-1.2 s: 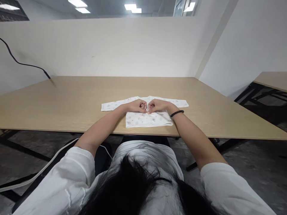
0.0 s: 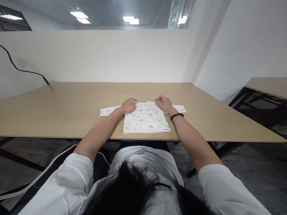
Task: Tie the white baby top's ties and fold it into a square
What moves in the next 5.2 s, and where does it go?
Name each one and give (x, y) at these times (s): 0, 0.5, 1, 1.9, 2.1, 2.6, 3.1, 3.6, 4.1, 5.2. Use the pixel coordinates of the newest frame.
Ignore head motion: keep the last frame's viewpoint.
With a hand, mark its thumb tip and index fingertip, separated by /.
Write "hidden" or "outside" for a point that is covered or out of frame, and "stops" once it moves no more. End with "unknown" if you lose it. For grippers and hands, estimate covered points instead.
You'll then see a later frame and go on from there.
white patterned baby top: (145, 117) (145, 117) (145, 117) (142, 92) (141, 92) (143, 95) (145, 110) (142, 120) (141, 118) (141, 110)
left hand: (135, 104)/(137, 102) (127, 106)/(125, 105) (119, 110)/(121, 112) (122, 91)/(120, 89) (124, 89)/(121, 83) (116, 82)/(116, 83) (122, 97)/(122, 99) (117, 101)/(119, 112) (129, 114)/(133, 113) (134, 117)/(133, 105)
right hand: (155, 100)/(156, 102) (161, 105)/(161, 102) (169, 109)/(164, 110) (160, 92)/(164, 82) (157, 93)/(162, 81) (171, 86)/(168, 84) unknown

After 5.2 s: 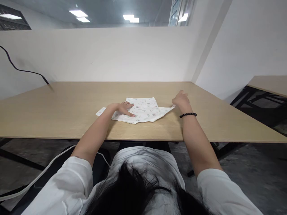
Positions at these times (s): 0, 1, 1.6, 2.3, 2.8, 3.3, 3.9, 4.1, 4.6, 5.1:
white patterned baby top: (142, 110) (140, 110) (137, 111) (140, 112) (140, 111) (141, 111) (143, 111) (141, 111) (143, 118) (144, 116)
left hand: (134, 117)/(134, 105) (112, 113)/(109, 113) (109, 98)/(110, 93) (132, 103)/(137, 96) (133, 109)/(137, 103) (135, 109)/(136, 105) (143, 110)/(146, 104) (139, 111)/(139, 105) (125, 146)/(134, 126) (126, 119)/(128, 117)
right hand: (173, 102)/(181, 92) (151, 100)/(149, 91) (143, 110)/(139, 105) (143, 103)/(143, 108) (143, 111)/(145, 110) (150, 98)/(149, 100) (147, 105)/(148, 99) (145, 108)/(144, 102) (162, 145)/(154, 125) (167, 121)/(165, 121)

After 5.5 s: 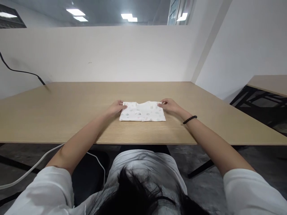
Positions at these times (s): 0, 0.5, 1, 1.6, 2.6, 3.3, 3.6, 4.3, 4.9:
left hand: (129, 108)/(126, 104) (125, 109)/(124, 105) (123, 108)/(123, 104) (139, 108)/(138, 104) (125, 108)/(123, 109) (125, 108)/(123, 103) (123, 101)/(121, 97) (123, 114)/(118, 120) (122, 120)/(119, 123)
right hand: (156, 105)/(160, 107) (155, 105)/(157, 107) (156, 105)/(157, 106) (139, 106)/(140, 104) (154, 109)/(159, 108) (156, 106)/(157, 105) (154, 100)/(155, 97) (160, 114)/(168, 117) (161, 117)/(164, 119)

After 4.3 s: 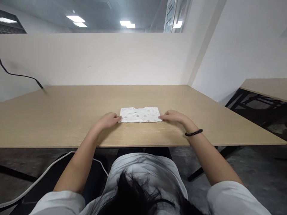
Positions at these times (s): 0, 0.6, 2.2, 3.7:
white patterned baby top: (140, 115) (140, 116) (146, 175) (148, 174)
left hand: (122, 117)/(118, 123) (121, 124)/(118, 126) (137, 183)/(141, 182) (154, 184)/(155, 176)
right hand: (159, 117)/(166, 119) (159, 120)/(163, 122) (168, 185)/(157, 181) (154, 167)/(154, 166)

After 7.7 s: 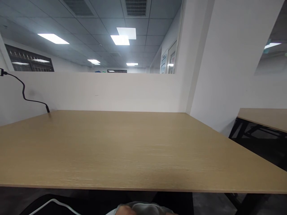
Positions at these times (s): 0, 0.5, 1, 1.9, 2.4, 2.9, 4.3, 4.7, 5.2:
white patterned baby top: hidden hidden outside outside (143, 157) stops

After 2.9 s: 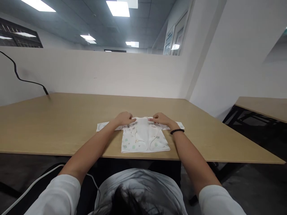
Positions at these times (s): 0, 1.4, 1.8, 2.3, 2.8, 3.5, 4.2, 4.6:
left hand: (135, 120)/(129, 123) (138, 124)/(139, 124) (141, 124)/(140, 124) (139, 124)/(139, 125) (139, 123)/(138, 125) (138, 124)/(139, 124) (137, 126)/(138, 129) (138, 128)/(140, 129)
right hand: (149, 121)/(156, 123) (143, 123)/(144, 124) (144, 124)/(144, 124) (142, 124)/(142, 124) (142, 125)/(141, 125) (142, 124)/(144, 124) (141, 129)/(147, 128) (143, 131)/(146, 129)

